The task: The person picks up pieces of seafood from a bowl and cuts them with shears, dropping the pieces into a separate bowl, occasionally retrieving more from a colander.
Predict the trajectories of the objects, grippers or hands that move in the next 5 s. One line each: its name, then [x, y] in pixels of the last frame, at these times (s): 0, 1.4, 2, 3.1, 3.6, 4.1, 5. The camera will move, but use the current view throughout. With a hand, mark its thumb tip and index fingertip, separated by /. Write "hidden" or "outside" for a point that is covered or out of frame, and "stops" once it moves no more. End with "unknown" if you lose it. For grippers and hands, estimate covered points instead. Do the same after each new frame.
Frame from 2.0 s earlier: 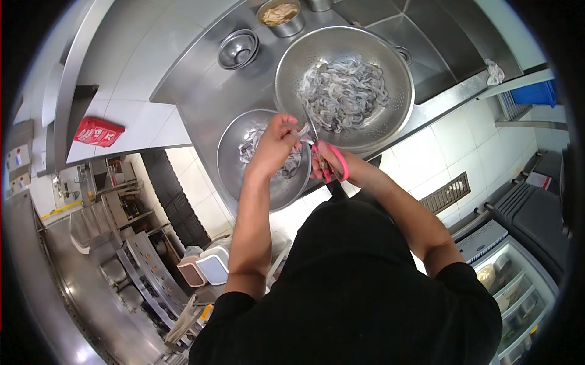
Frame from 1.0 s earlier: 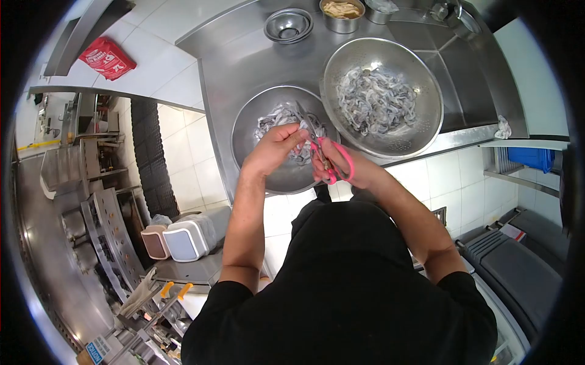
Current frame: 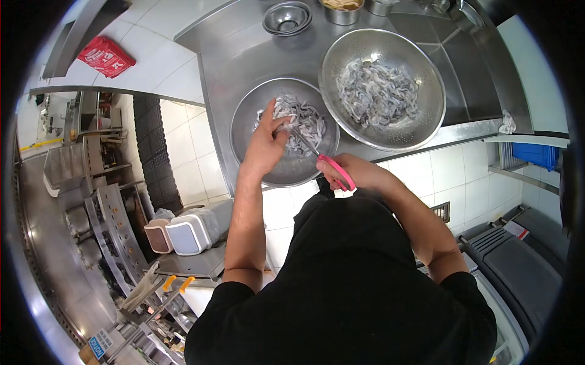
pink-handled kitchen shears: [321, 157] [328, 159] [324, 154] [323, 155] [320, 153] [321, 148] [449, 136]
gray-white piece of raw seafood: [284, 129] [298, 141] [297, 137] [300, 139] [299, 142] hidden hidden
left hand: [284, 134]/[273, 102] [295, 128]/[298, 133] [304, 139]/[303, 144] [302, 142]/[304, 145] [305, 147]/[306, 148] [295, 146]/[293, 142] [382, 104]/[382, 98]
right hand: [317, 164]/[335, 184] [319, 170]/[336, 180] [315, 172]/[339, 171] [314, 174]/[339, 173] [311, 170]/[336, 169] [313, 163]/[333, 165] [448, 135]/[442, 157]

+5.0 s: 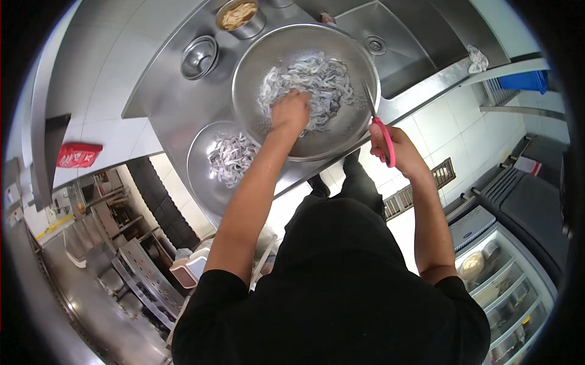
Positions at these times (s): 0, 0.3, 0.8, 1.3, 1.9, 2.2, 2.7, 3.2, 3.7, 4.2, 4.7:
pink-handled kitchen shears: [377, 121] [385, 125] [380, 114] [377, 120] [363, 127] [356, 134] [317, 146] [279, 141] [268, 144] [243, 170] [234, 178]
gray-white piece of raw seafood: hidden hidden hidden hidden [280, 94] [272, 97] [258, 90] [244, 109] [236, 126] [225, 148] [223, 165]
left hand: [306, 107]/[305, 101] [310, 108]/[307, 103] [280, 110]/[278, 102] [305, 102]/[300, 95] [285, 96]/[281, 88] [277, 101]/[274, 100] [259, 85]/[259, 90] [238, 101]/[237, 104] [229, 128]/[233, 108] [234, 157]/[239, 141] [230, 172]/[233, 165]
right hand: [370, 124]/[378, 148] [377, 129]/[384, 152] [373, 116]/[382, 140] [370, 122]/[372, 144] [356, 132]/[365, 153] [348, 140]/[357, 161] [313, 152]/[326, 178] [282, 136]/[276, 165] [264, 155]/[271, 170] [241, 179]/[253, 193] [231, 178]/[253, 197]

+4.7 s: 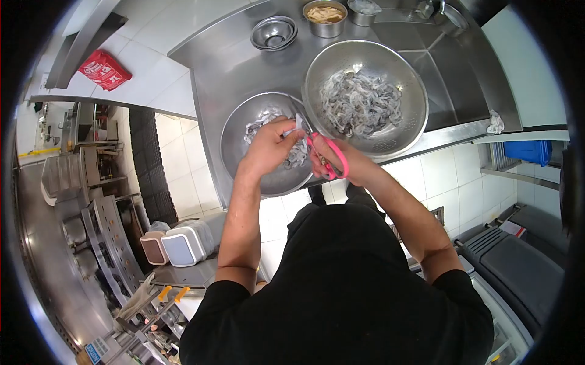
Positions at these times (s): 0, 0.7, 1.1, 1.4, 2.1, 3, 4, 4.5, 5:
pink-handled kitchen shears: [313, 138] [304, 148] [301, 158] [304, 160] [303, 157] [308, 150] [308, 153] [304, 155] [304, 156]
gray-white piece of raw seafood: [295, 126] [265, 135] [261, 125] [256, 121] [270, 132] [284, 138] [287, 143] [285, 147] hidden
left hand: [301, 134]/[304, 130] [269, 142]/[263, 117] [266, 127]/[262, 118] [258, 122]/[252, 111] [273, 132]/[266, 116] [281, 133]/[283, 128] [285, 140]/[286, 141] [288, 147]/[287, 149] [274, 147]/[272, 143]
right hand: [315, 135]/[319, 165] [299, 155]/[313, 175] [294, 171]/[307, 179] [298, 175]/[311, 185] [300, 173]/[309, 181] [299, 179]/[315, 160] [299, 178]/[321, 169] [296, 175]/[321, 173] [295, 171]/[319, 175]

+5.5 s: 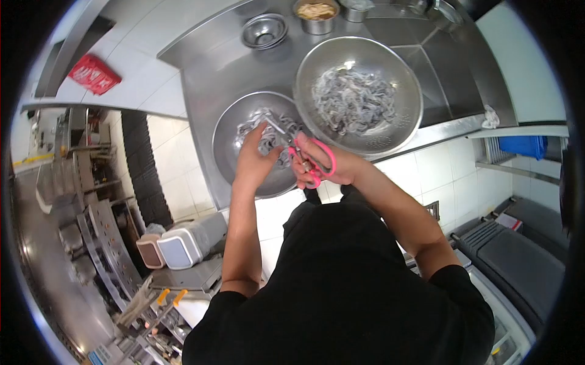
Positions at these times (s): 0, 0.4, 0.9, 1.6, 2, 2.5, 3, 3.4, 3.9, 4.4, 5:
pink-handled kitchen shears: [295, 148] [392, 132] [434, 132] [436, 134] [424, 136] [383, 148] [346, 138] [327, 143] [301, 144] [285, 137] [295, 164]
gray-white piece of raw seafood: hidden hidden hidden [378, 120] [352, 106] [344, 109] [328, 127] [305, 123] [285, 136] [263, 149] [260, 147]
left hand: [278, 148]/[265, 124] [308, 122]/[307, 112] [369, 111]/[370, 109] [375, 123]/[374, 115] [355, 111]/[349, 106] [339, 104]/[341, 101] [319, 123]/[325, 118] [303, 123]/[303, 118] [291, 142]/[292, 145] [269, 153]/[265, 147] [265, 155]/[252, 123]
right hand: [302, 130]/[305, 171] [403, 119]/[388, 151] [448, 130]/[427, 152] [447, 130]/[428, 152] [434, 132]/[416, 154] [393, 141]/[378, 168] [354, 128]/[341, 158] [328, 145]/[329, 171] [303, 143]/[307, 171] [285, 135]/[300, 161] [291, 167]/[312, 187]

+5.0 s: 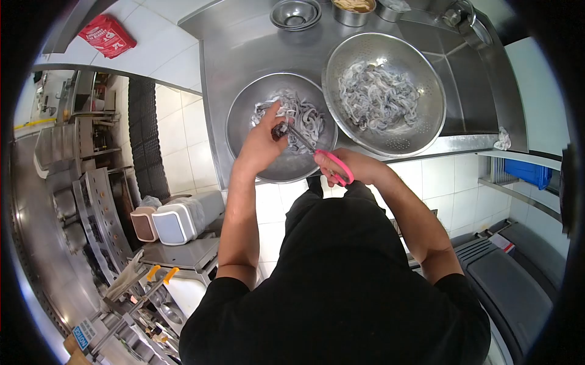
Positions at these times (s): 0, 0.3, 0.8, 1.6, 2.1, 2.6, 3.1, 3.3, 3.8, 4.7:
pink-handled kitchen shears: [318, 153] [319, 155] [321, 162] [332, 154] [335, 157] [334, 157] [330, 159] [333, 160] [329, 155] [329, 143]
gray-white piece of raw seafood: [281, 130] [286, 133] [290, 139] [302, 127] [290, 117] [293, 115] [299, 118] [302, 119] [301, 114] [305, 126]
left hand: [285, 138]/[275, 103] [289, 142]/[285, 103] [294, 151]/[290, 107] [305, 135]/[302, 121] [286, 117]/[287, 111] [284, 116]/[287, 110] [296, 122]/[297, 111] [301, 124]/[300, 111] [301, 119]/[302, 109] [302, 121]/[302, 117]
right hand: [315, 155]/[332, 179] [316, 160]/[335, 181] [318, 172]/[334, 187] [328, 158]/[339, 180] [336, 155]/[343, 186] [333, 161]/[338, 187] [324, 170]/[335, 186] [326, 172]/[336, 186] [320, 170]/[328, 175] [317, 166]/[340, 155]

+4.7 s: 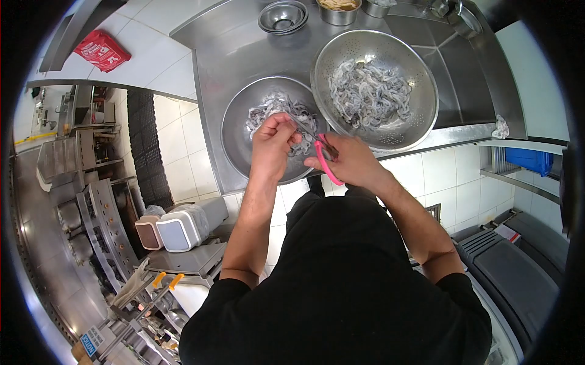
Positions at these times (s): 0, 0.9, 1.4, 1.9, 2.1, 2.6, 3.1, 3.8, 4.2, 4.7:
pink-handled kitchen shears: [319, 142] [313, 143] [308, 145] [308, 137] [319, 137] [434, 135] [434, 142] [372, 143] [349, 127] [330, 132]
gray-white piece of raw seafood: [294, 127] [289, 128] [287, 131] [278, 128] hidden hidden hidden hidden hidden hidden
gray-white piece of raw seafood: hidden hidden hidden hidden hidden hidden hidden [351, 94] [331, 106] [312, 113]
left hand: [291, 122]/[290, 118] [285, 128]/[283, 123] [285, 132]/[283, 127] [287, 128]/[283, 119] [287, 127]/[279, 112] [357, 122]/[356, 117] [362, 117]/[356, 111] [348, 88]/[350, 84] [320, 106]/[324, 96] [311, 115]/[316, 116]
right hand: [307, 166]/[331, 153] [304, 166]/[329, 159] [298, 166]/[328, 163] [303, 140]/[317, 166] [316, 132]/[323, 166] [443, 132]/[427, 155] [441, 140]/[421, 161] [380, 139]/[367, 170] [352, 129]/[343, 157] [338, 128]/[328, 160]

